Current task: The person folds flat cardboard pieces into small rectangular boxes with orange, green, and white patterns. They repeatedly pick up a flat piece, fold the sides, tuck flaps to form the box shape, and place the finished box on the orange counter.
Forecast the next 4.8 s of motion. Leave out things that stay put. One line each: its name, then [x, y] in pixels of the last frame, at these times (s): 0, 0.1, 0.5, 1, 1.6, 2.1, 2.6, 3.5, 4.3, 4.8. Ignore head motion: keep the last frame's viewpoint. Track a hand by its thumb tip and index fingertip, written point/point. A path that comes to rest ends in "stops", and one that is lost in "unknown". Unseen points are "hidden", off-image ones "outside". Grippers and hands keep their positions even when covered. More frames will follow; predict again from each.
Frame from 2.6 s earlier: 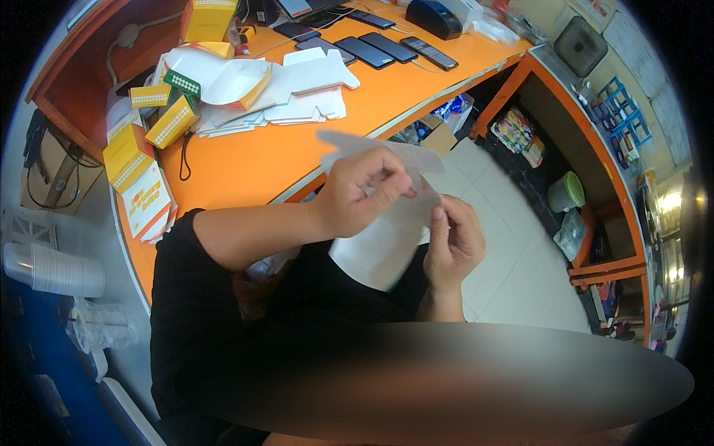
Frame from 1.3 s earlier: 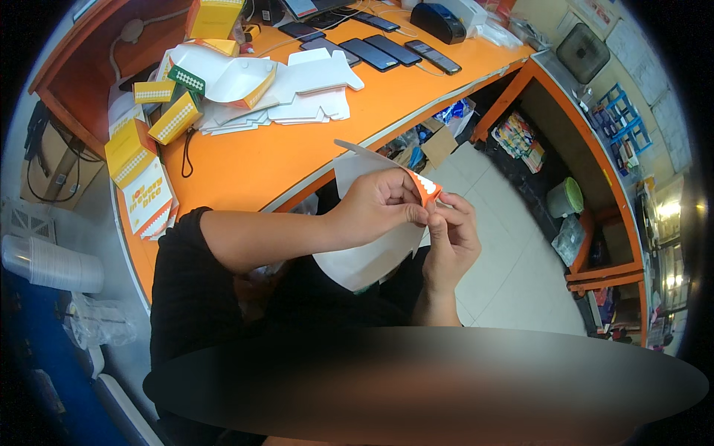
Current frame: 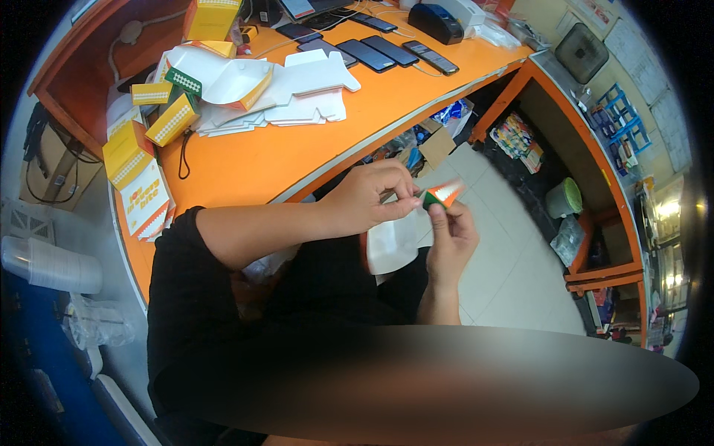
orange, green and white cardboard box: [399, 229] [392, 236] [403, 241] [394, 253] [371, 264] [376, 268] [458, 205] [393, 240] [208, 73] [208, 73]
left hand: [412, 209]/[401, 204] [410, 205]/[400, 200] [413, 212]/[403, 209] [422, 217]/[427, 196] [418, 236]/[410, 228] [418, 239]/[400, 234] [411, 273]/[417, 143] [409, 214]/[414, 204] [308, 84]/[306, 73] [300, 91]/[296, 91]
right hand: [432, 207]/[433, 207] [417, 210]/[421, 211] [415, 215]/[418, 213] [433, 218]/[423, 206] [445, 241]/[424, 243] [444, 244]/[436, 252] [505, 233]/[513, 215] [420, 215]/[431, 200] [430, 208]/[432, 198] [408, 207]/[407, 197]

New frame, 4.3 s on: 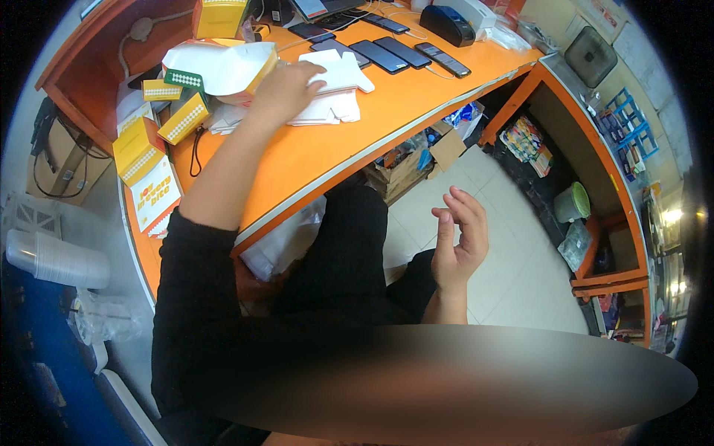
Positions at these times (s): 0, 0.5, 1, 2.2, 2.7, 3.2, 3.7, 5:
orange, green and white cardboard box: [221, 69] [221, 69] [199, 68] [228, 78] stops
orange, green and white cardboard box: [332, 72] [314, 72] [278, 48] [418, 178] [417, 198] [402, 198] [408, 229] [440, 190]
left hand: [323, 84]/[321, 73] [314, 91]/[309, 90] [289, 48]/[290, 47] [415, 165]/[413, 165] [422, 204]/[423, 197] [418, 196]/[422, 191] [426, 191]/[426, 169] [415, 199]/[413, 194]
right hand: [443, 210]/[446, 200] [422, 209]/[421, 199] [435, 211]/[434, 198] [424, 214]/[430, 201] [434, 209]/[441, 199] [417, 215]/[423, 197] [459, 209]/[468, 187] [443, 210]/[450, 204]

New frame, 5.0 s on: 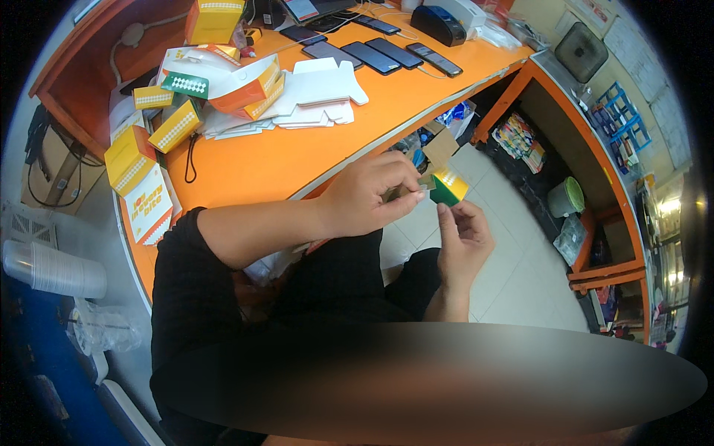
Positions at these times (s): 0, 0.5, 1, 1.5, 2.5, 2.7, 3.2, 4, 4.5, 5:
orange, green and white cardboard box: [437, 190] [442, 207] [436, 210] [438, 207] [460, 139] [450, 145] [389, 152] [361, 197] [429, 174] [468, 198]
left hand: [412, 200]/[410, 194] [420, 216]/[422, 208] [419, 222]/[413, 213] [422, 222]/[416, 212] [410, 211]/[402, 198] [418, 250]/[421, 237] [413, 173]/[415, 169] [412, 225]/[422, 202] [410, 170]/[426, 170] [416, 232]/[438, 188]
right hand: [439, 210]/[447, 203] [457, 222]/[449, 203] [427, 217]/[432, 206] [426, 218]/[431, 212] [454, 215]/[475, 199] [433, 210]/[437, 192] [412, 217]/[420, 210] [432, 212]/[433, 205] [480, 198]/[462, 185] [438, 207]/[448, 193]

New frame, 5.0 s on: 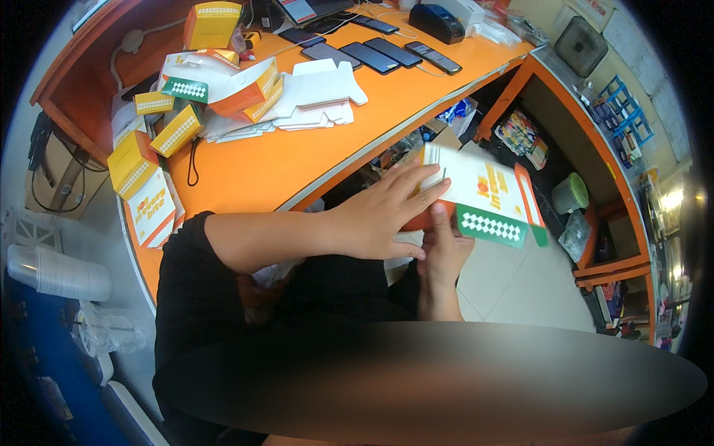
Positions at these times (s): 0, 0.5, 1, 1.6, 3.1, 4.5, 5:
orange, green and white cardboard box: [469, 195] [462, 214] [452, 236] [428, 194] [405, 205] [399, 228] [410, 233]
left hand: [418, 231]/[438, 186] [417, 204]/[419, 190] [420, 203]/[423, 200] [424, 216]/[430, 167] [401, 171]/[405, 168] [414, 195]/[413, 190] [418, 201]/[418, 199]
right hand: [439, 205]/[449, 191] [450, 205]/[462, 194] [444, 217]/[449, 195] [400, 227]/[400, 223] [379, 363]/[399, 346] [417, 198]/[418, 194] [421, 203]/[425, 199]

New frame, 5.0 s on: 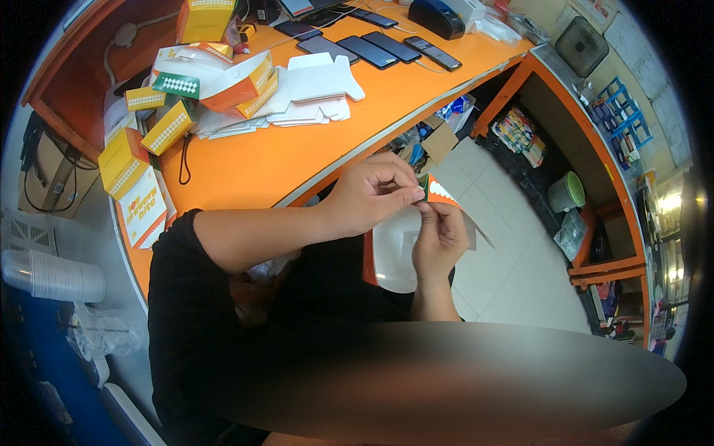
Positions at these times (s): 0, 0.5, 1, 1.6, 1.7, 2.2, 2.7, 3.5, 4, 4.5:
orange, green and white cardboard box: [407, 234] [403, 232] [404, 199] [394, 213] [403, 210] [396, 229] [403, 211] [390, 261] [462, 208] [438, 215]
left hand: [417, 202]/[416, 200] [419, 201]/[425, 161] [396, 158]/[401, 147] [409, 172]/[415, 165] [413, 184]/[415, 176] [422, 220]/[428, 206] [425, 228]/[436, 210] [417, 215]/[404, 217] [398, 286]/[419, 148] [413, 264]/[429, 174]
right hand: [419, 204]/[423, 200] [418, 203]/[425, 191] [478, 207]/[489, 204] [416, 211]/[425, 210] [428, 211]/[439, 209] [425, 220]/[434, 223] [437, 207]/[448, 195] [451, 214]/[433, 238] [530, 223]/[517, 205] [427, 206]/[451, 184]

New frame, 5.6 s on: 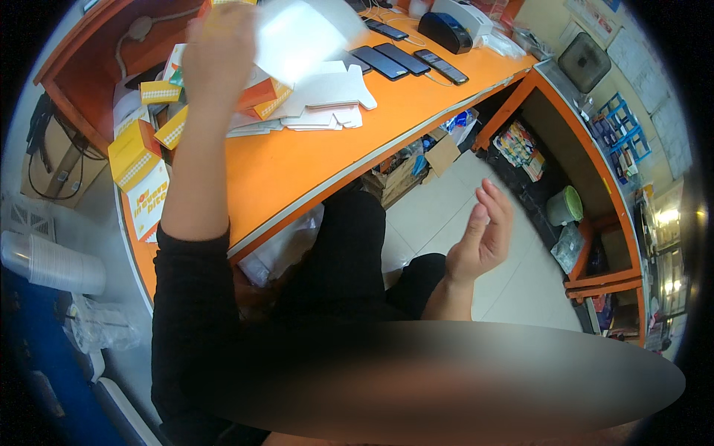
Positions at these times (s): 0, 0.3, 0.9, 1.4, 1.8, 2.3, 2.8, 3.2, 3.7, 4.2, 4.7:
orange, green and white cardboard box: [254, 91] [254, 91] [200, 69] [231, 67] [245, 72] [233, 82] [217, 94] [232, 85] stops
orange, green and white cardboard box: [284, 39] [197, 37] [179, 28] [159, 44] [162, 71] [156, 84] [183, 70] stops
flat printed cardboard box blank: [324, 91] [324, 91] [298, 91] [299, 106] [309, 114] [314, 107] [346, 101] [439, 113] [418, 221] [431, 202] [412, 235]
stack of flat white cardboard blanks: [310, 117] [310, 117] [288, 109] [292, 120] [302, 128] [323, 129] stops
left hand: [245, 34]/[242, 10] [288, 48]/[293, 22] [268, 69]/[273, 36] [248, 60]/[250, 20] [264, 72]/[263, 37] [234, 34]/[229, 10] [280, 82]/[290, 68] [410, 131]/[366, 84] [420, 215]/[439, 202] [426, 219]/[423, 209] [426, 204]/[424, 199]
right hand: [477, 204]/[478, 192] [409, 174]/[407, 165] [303, 124]/[300, 104] [327, 130]/[315, 125] [340, 139]/[341, 137] [349, 127]/[343, 124] [411, 107]/[391, 103] [434, 197]/[435, 175] [469, 207]/[467, 196] [464, 199]/[459, 199] [432, 212]/[436, 207]

